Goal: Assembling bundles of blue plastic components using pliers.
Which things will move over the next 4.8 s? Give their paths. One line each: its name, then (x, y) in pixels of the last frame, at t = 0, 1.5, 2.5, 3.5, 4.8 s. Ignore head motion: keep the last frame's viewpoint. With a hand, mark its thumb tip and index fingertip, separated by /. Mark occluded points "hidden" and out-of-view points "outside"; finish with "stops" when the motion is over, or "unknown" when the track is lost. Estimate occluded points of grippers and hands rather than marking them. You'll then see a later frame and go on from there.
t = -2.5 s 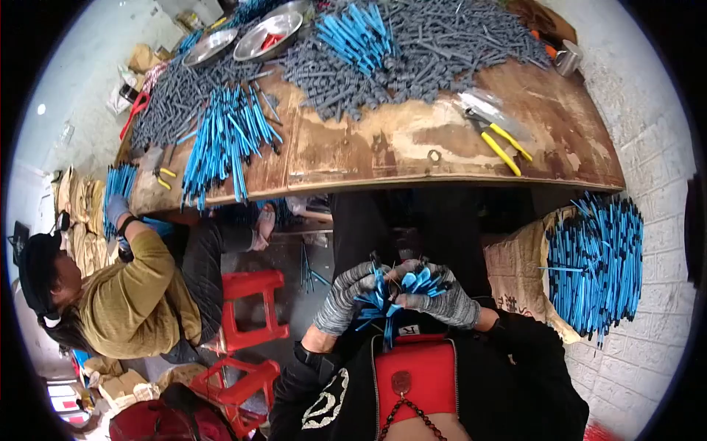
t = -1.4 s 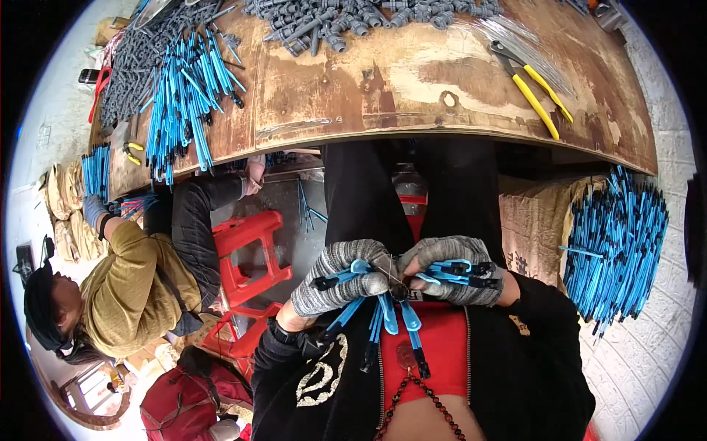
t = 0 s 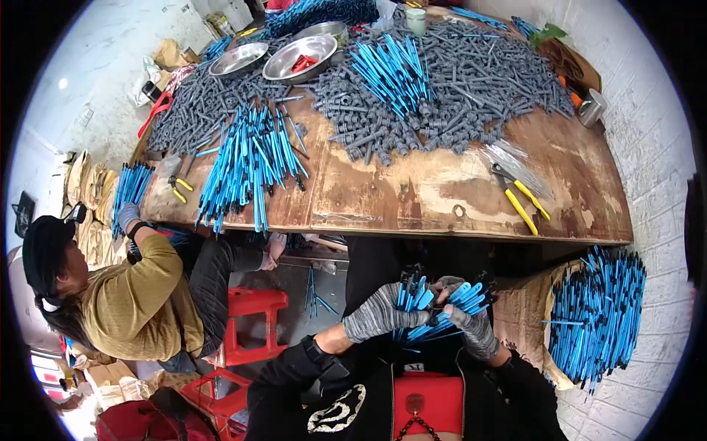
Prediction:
blue rib bundle with gray hub: (437, 302) (406, 333) (424, 348) (412, 338) (422, 351)
left hand: (431, 315)/(434, 299) (401, 348)/(409, 317) (414, 362)/(423, 333) (407, 353)/(411, 322) (390, 342)/(407, 332)
right hand: (442, 310)/(438, 294) (422, 293)/(418, 289) (437, 326)/(432, 322) (450, 314)/(429, 315) (421, 361)/(434, 341)

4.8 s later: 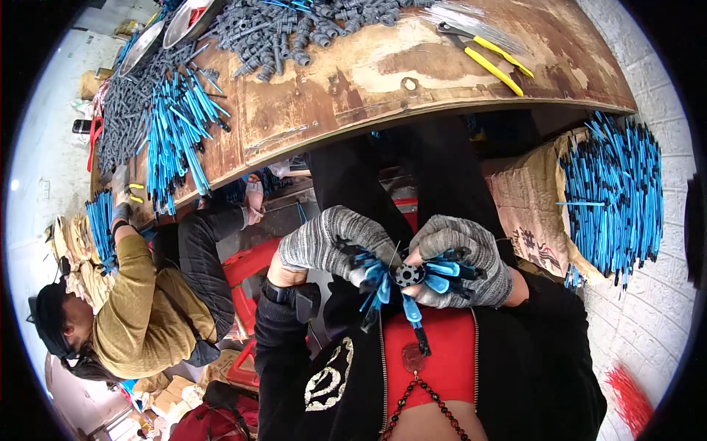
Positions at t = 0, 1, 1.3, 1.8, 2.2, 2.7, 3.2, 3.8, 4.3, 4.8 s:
blue rib bundle with gray hub: (409, 277) (416, 276) (406, 283) (393, 262) (394, 198) (403, 201) (411, 201) (385, 231) (373, 218) (366, 216)
left hand: (364, 274)/(387, 254) (393, 275)/(394, 257) (393, 294)/(385, 270) (377, 271)/(385, 241) (328, 227)/(322, 211) (399, 221)/(384, 186) (421, 213)/(400, 185) (394, 248)/(387, 222) (388, 236)/(382, 222) (385, 221)/(374, 206)
right hand: (410, 291)/(418, 262) (423, 294)/(420, 263) (418, 298)/(409, 268) (397, 281)/(385, 244) (400, 200)/(397, 174) (400, 210)/(397, 183) (477, 207)/(442, 161) (412, 241)/(403, 226) (410, 232)/(407, 222) (482, 70)/(495, 43)

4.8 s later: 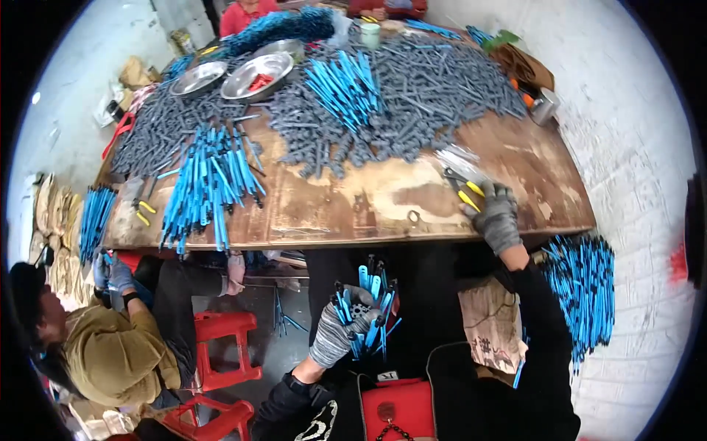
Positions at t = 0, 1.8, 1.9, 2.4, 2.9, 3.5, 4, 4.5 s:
blue rib bundle with gray hub: (365, 309) (360, 330) (358, 328) (362, 319) (364, 315) (358, 326) (369, 325) (370, 320)
yellow-handled pliers: (465, 189) (401, 336) (400, 335) (406, 325) (402, 321) (409, 324) (421, 327) (409, 349)
left hand: (378, 314)/(372, 302) (378, 351)/(374, 327) (377, 349)/(372, 325) (381, 341)/(369, 307) (379, 334)/(369, 305) (378, 331)/(376, 306) (376, 311)/(375, 292) (373, 319)/(389, 306)
right hand: (467, 206)/(482, 184) (405, 346)/(392, 320) (404, 344)/(391, 316) (416, 355)/(402, 321) (409, 327)/(396, 305) (416, 340)/(408, 318) (428, 316)/(421, 289) (427, 344)/(410, 359)

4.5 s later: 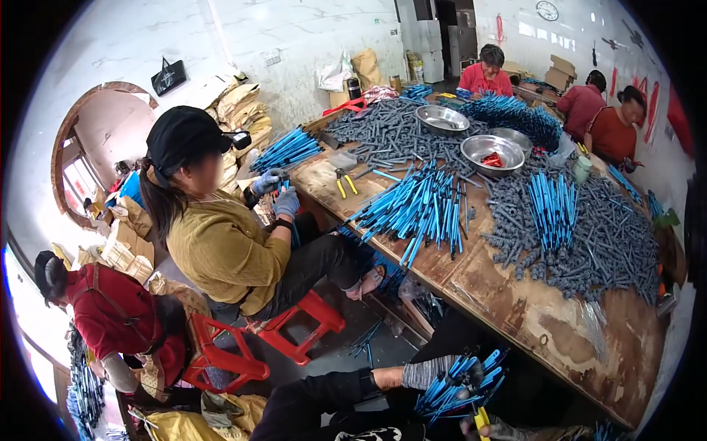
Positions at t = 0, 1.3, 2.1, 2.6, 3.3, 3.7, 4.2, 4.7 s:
blue rib bundle with gray hub: (462, 386) (448, 385) (463, 403) (466, 404) (435, 393) (416, 346) (440, 326) (433, 323)
yellow-handled pliers: (481, 419) (478, 413) (480, 423) (480, 417) (512, 397) (562, 336) (567, 339) (547, 322)
left hand: (466, 386)/(481, 386) (444, 408)/(455, 392) (461, 418)/(469, 399) (466, 403)/(474, 388) (458, 379)/(468, 366) (435, 337)/(441, 321) (454, 321)/(457, 315) (449, 317)/(454, 316)
right hand: (493, 424)/(471, 428) (469, 415)/(467, 433) (477, 423)/(486, 411) (467, 420)/(465, 424) (515, 403)/(498, 396) (558, 333)/(569, 323) (559, 356)/(560, 336) (548, 336)/(556, 318)

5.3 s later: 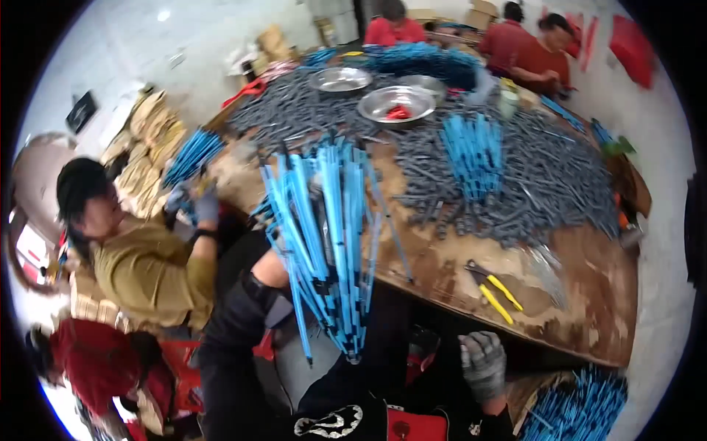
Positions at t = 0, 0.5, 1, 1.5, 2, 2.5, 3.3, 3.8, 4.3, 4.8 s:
blue rib bundle with gray hub: (328, 237) (448, 147) (444, 164) (467, 160) (467, 160) hidden hidden hidden hidden hidden
left hand: (384, 245)/(401, 245) (425, 112)/(422, 106) (412, 114)/(410, 110) (453, 152)/(440, 144) (468, 203)/(480, 190) (480, 415)/(493, 418) (533, 394)/(565, 347) outside (501, 405)/(517, 413) (515, 419)/(526, 428)
right hand: (468, 348)/(466, 339) (460, 360)/(463, 349) (457, 358)/(470, 338) (468, 351)/(470, 345) (472, 348)/(474, 344) (509, 439)/(514, 431) (565, 408)/(565, 397) outside/(554, 439) (580, 420)/(586, 417) (586, 428)/(593, 423)

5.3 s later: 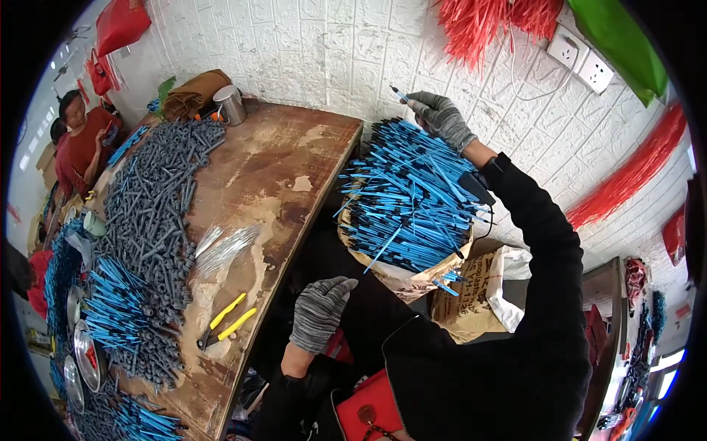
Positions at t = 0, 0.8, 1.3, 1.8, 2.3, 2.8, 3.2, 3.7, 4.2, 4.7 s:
handful of loose blue ribs: (433, 127) (431, 176) (446, 206) (410, 270) (394, 283) (382, 273) (365, 276) (359, 275) (351, 279) (359, 283)
left hand: (346, 295)/(353, 281) (375, 290)/(382, 280) (381, 216)/(396, 207) (381, 229)/(394, 237) (369, 254)/(366, 247) (362, 245)/(358, 233) (354, 258)/(361, 247) (349, 257)/(354, 242) (342, 260)/(346, 248) (347, 260)/(353, 249)
right hand: (409, 106)/(405, 104) (405, 168)/(408, 154) (410, 217)/(394, 207) (427, 286)/(414, 291) (397, 291)/(395, 287) (421, 263)/(415, 259) (433, 201)/(430, 193) (423, 199)/(421, 193) (413, 162)/(410, 155) (423, 171)/(423, 159)

